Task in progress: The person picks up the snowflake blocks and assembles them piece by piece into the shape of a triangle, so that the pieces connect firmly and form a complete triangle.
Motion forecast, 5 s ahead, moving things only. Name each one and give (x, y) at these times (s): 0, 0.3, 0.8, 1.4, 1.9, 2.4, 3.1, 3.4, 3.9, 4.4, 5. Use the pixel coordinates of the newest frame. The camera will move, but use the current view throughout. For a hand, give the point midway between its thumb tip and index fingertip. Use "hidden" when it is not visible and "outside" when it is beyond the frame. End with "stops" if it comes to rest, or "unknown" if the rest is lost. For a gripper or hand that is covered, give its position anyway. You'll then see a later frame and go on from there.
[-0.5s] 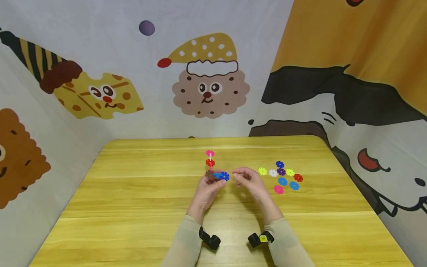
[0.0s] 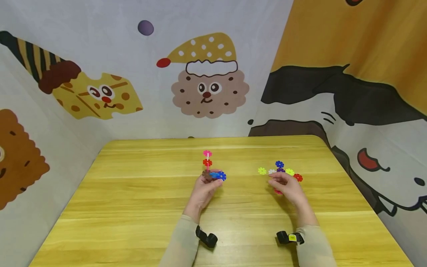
pink snowflake block: (278, 192) (277, 189) (278, 189) (270, 187) (236, 179) (231, 179) (230, 178) (231, 176) (229, 178) (227, 177) (226, 176)
right hand: (271, 180) (280, 186) (280, 190) (272, 186) (240, 179) (234, 178) (233, 178) (234, 176) (233, 177) (264, 175) (296, 181)

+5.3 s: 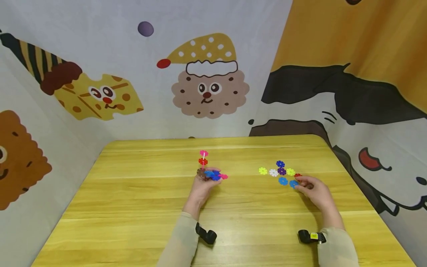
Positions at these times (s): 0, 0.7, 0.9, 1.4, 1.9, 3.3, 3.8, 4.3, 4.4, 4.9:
light blue snowflake block: (294, 184) (294, 184) (294, 184) (284, 183) (247, 181) (227, 181) stops
right hand: (297, 184) (297, 186) (297, 187) (288, 182) (250, 179) (230, 179) stops

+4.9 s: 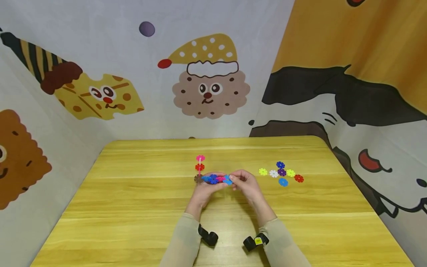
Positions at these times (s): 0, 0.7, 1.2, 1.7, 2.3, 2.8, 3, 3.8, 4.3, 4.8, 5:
red snowflake block: (299, 178) (299, 178) (299, 178) (300, 176) (301, 181) (300, 184) (287, 185) (236, 181) stops
right hand: (231, 178) (272, 177) (300, 176) (302, 177) (302, 182) (301, 185) (291, 184) (240, 182) stops

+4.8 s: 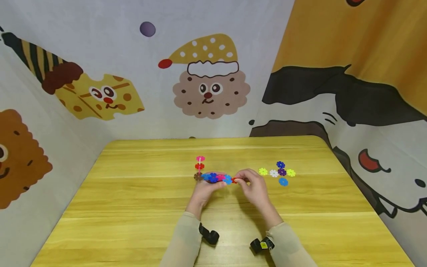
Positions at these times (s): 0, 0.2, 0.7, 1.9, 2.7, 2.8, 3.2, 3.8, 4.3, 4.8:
multicolored snowflake block assembly: (199, 176) (199, 176) (199, 177) (215, 182) (212, 193) stops
pink snowflake block: (221, 177) (221, 177) (221, 177) (235, 180) (231, 191) stops
light blue snowflake block: (228, 179) (228, 179) (229, 179) (242, 179) (237, 189) stops
red snowflake block: (235, 180) (235, 180) (234, 180) (249, 179) (244, 188) stops
light blue snowflake block: (284, 182) (284, 182) (284, 182) (284, 182) (284, 182) (284, 182) (283, 181) (283, 181) (282, 182) (265, 181)
left hand: (228, 180) (228, 180) (228, 180) (204, 164) (210, 168) stops
right hand: (237, 180) (237, 180) (236, 179) (250, 179) (246, 188) (249, 186) (275, 179) (287, 181) (285, 184) (267, 179)

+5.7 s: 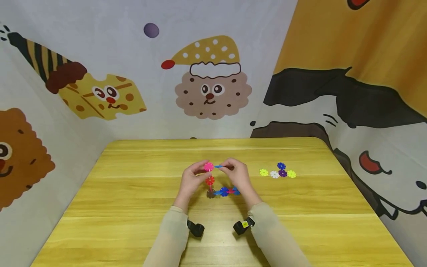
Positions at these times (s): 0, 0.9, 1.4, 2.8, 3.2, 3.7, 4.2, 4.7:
left hand: (210, 167) (210, 165) (212, 165) (219, 168) stops
right hand: (221, 167) (220, 167) (220, 168) (231, 168) (260, 168) (265, 171) stops

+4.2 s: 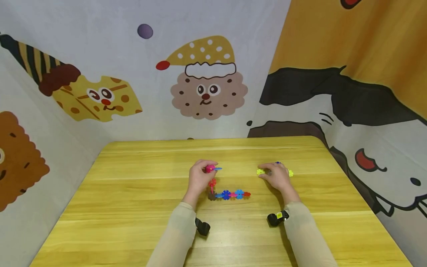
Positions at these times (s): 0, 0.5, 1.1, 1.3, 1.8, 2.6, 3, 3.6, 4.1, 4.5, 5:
yellow snowflake block: (260, 172) (260, 172) (235, 170) (228, 170) stops
left hand: (218, 168) (218, 169) (218, 170) (218, 170) (219, 170) (220, 170) (221, 170) (227, 169) stops
right hand: (261, 171) (261, 171) (238, 168) (230, 167) (228, 166) (227, 166) (227, 165) (229, 165) (235, 167) (262, 170) (273, 176)

